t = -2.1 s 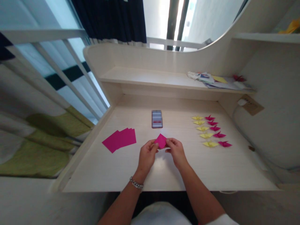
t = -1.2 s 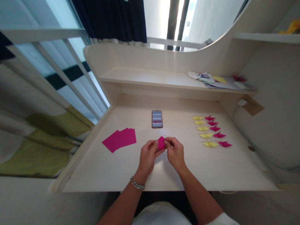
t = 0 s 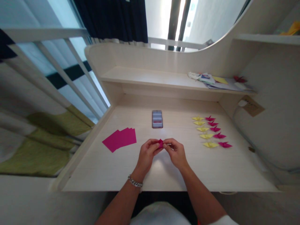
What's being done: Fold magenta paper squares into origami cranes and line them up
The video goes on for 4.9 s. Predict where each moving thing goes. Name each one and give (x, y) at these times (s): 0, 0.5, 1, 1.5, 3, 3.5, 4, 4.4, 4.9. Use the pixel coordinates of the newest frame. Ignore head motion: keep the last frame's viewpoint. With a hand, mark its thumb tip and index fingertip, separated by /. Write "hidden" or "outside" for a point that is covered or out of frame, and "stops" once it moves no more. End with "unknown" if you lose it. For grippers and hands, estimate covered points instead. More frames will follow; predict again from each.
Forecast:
partly folded magenta paper: (161, 143) (159, 144) (161, 153) (163, 148) (163, 151) (163, 150) (163, 146) (158, 146) (156, 146)
left hand: (159, 144)/(159, 142) (160, 148)/(160, 143) (161, 154)/(163, 143) (158, 145)/(159, 139) (160, 150)/(162, 147) (160, 148)/(162, 147) (160, 145)/(161, 143) (159, 144)/(160, 139) (159, 142)/(159, 140)
right hand: (164, 145)/(163, 144) (164, 147)/(161, 145) (163, 150)/(158, 145) (163, 150)/(162, 149) (160, 153)/(161, 150) (161, 151)/(161, 149) (163, 145)/(162, 146) (162, 147)/(160, 144) (161, 148)/(162, 146)

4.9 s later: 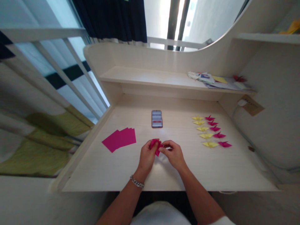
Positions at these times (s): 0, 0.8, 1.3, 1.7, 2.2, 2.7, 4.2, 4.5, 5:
partly folded magenta paper: (156, 146) (157, 148) (158, 149) (159, 151) (161, 152) (160, 151) (161, 150) (159, 144) (159, 145)
left hand: (158, 142)/(159, 140) (160, 146)/(160, 141) (161, 148)/(162, 141) (160, 150)/(163, 142) (161, 148)/(163, 142) (162, 147)/(163, 142) (163, 150)/(164, 153) (162, 143)/(162, 144) (160, 143)/(161, 138)
right hand: (161, 148)/(161, 146) (161, 146)/(159, 143) (162, 148)/(160, 144) (161, 150)/(160, 144) (162, 150)/(161, 146) (163, 148)/(160, 147) (164, 141)/(162, 142) (162, 141)/(159, 139) (163, 141)/(161, 142)

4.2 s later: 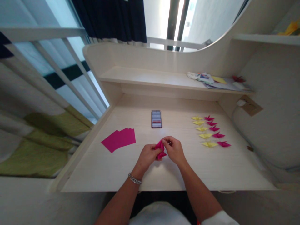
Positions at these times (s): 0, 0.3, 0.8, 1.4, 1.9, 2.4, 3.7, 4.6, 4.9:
partly folded magenta paper: (160, 150) (158, 144) (159, 145) (159, 146) (161, 145) stops
left hand: (163, 150)/(164, 153) (161, 143)/(162, 144) (160, 143)/(161, 138) (161, 144)/(163, 137) (162, 144)/(161, 140) (157, 144)/(159, 139) (159, 146)/(160, 143) stops

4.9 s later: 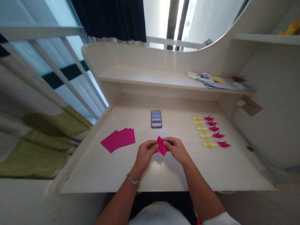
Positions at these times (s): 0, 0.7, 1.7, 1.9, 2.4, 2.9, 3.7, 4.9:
partly folded magenta paper: (161, 146) (160, 147) (161, 150) (162, 154) (162, 153) (163, 155) (160, 146) (161, 148)
left hand: (159, 145)/(159, 143) (159, 144)/(159, 143) (163, 148)/(163, 148) (165, 151)/(164, 152) (164, 151)/(163, 153) (165, 151)/(164, 153) (164, 149)/(162, 143) (161, 147)/(158, 141)
right hand: (163, 143)/(160, 143) (162, 144)/(161, 144) (163, 145)/(161, 143) (164, 146)/(162, 142) (166, 140)/(166, 137) (163, 142)/(163, 140) (163, 144)/(162, 143) (163, 146)/(165, 142)

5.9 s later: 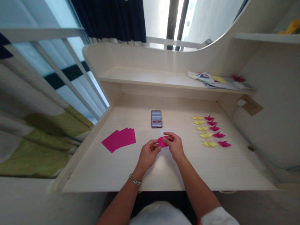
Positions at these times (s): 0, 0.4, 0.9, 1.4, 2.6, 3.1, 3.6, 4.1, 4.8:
left hand: (161, 147)/(161, 142) (156, 141)/(156, 139) (158, 140)/(156, 139) (158, 142)/(156, 139) (157, 144)/(159, 139) (160, 145)/(159, 137) (158, 146)/(158, 139) stops
right hand: (163, 139)/(164, 134) (162, 140)/(162, 139) (162, 141)/(162, 140) (162, 141)/(162, 140) (166, 142)/(165, 138) (166, 142)/(164, 139) (165, 143)/(162, 140) (165, 144)/(163, 143) (163, 144)/(162, 146)

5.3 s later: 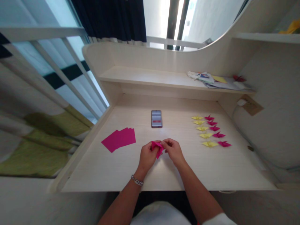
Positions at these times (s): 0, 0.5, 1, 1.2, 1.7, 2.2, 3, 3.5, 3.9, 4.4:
left hand: (160, 146)/(161, 142) (160, 146)/(159, 142) (159, 145)/(159, 141) (160, 144)/(160, 142) (160, 145)/(161, 142) (161, 146)/(161, 140) (162, 147)/(162, 144) (163, 148)/(164, 151) (161, 146)/(162, 143) (162, 149)/(162, 141)

